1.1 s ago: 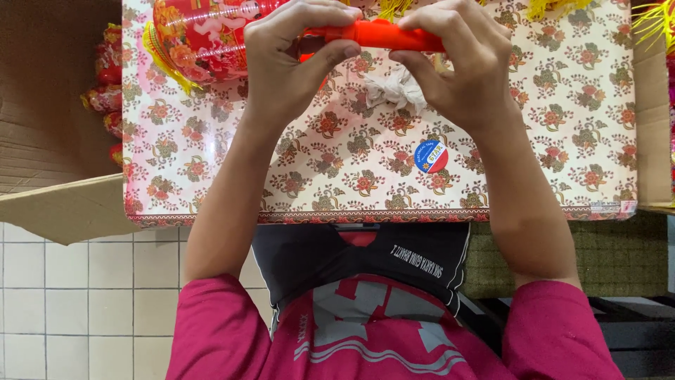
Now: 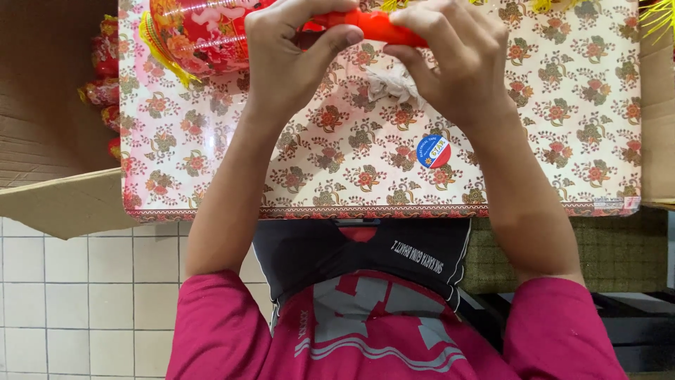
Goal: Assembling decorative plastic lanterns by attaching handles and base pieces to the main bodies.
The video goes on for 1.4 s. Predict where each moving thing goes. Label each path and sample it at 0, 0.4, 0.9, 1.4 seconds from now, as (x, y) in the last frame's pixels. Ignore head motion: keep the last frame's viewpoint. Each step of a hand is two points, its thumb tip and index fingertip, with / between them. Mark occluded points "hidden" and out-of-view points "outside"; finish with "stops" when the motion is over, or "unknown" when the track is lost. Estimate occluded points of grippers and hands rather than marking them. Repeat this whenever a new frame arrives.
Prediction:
orange-red plastic lantern handle: (374, 26) (382, 38) (379, 50) (442, 25)
red patterned lantern body with yellow tassel: (211, 34) (211, 34) (211, 34) (251, 29)
left hand: (364, 26)/(353, 8) (373, 38)/(362, 18) (375, 51)/(370, 35) (296, 57)/outside
right hand: (380, 42)/(402, 13) (395, 55)/(397, 25) (395, 44)/(385, 48) outside/(413, 19)

